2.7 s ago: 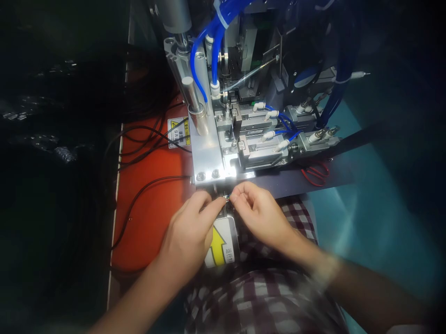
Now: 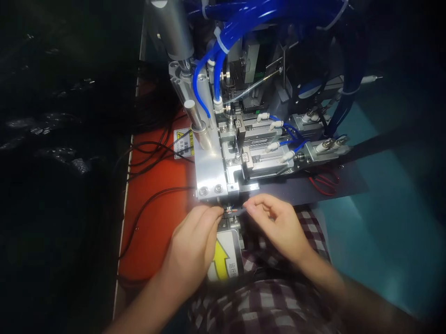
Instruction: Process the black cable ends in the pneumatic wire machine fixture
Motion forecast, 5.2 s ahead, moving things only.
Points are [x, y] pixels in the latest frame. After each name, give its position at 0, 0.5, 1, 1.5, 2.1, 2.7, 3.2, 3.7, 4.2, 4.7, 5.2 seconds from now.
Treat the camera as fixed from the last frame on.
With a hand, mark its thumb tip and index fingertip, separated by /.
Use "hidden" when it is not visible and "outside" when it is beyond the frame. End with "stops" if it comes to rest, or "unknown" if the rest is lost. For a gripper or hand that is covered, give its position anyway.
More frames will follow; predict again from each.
right hand: [246, 207]/[244, 214] [234, 216]/[234, 220] [239, 218]/[234, 223] [239, 216]/[235, 221] [246, 207]/[242, 211] [243, 212]/[239, 216] [234, 208]/[238, 216] [235, 208]/[237, 216] [235, 211]/[238, 215] stops

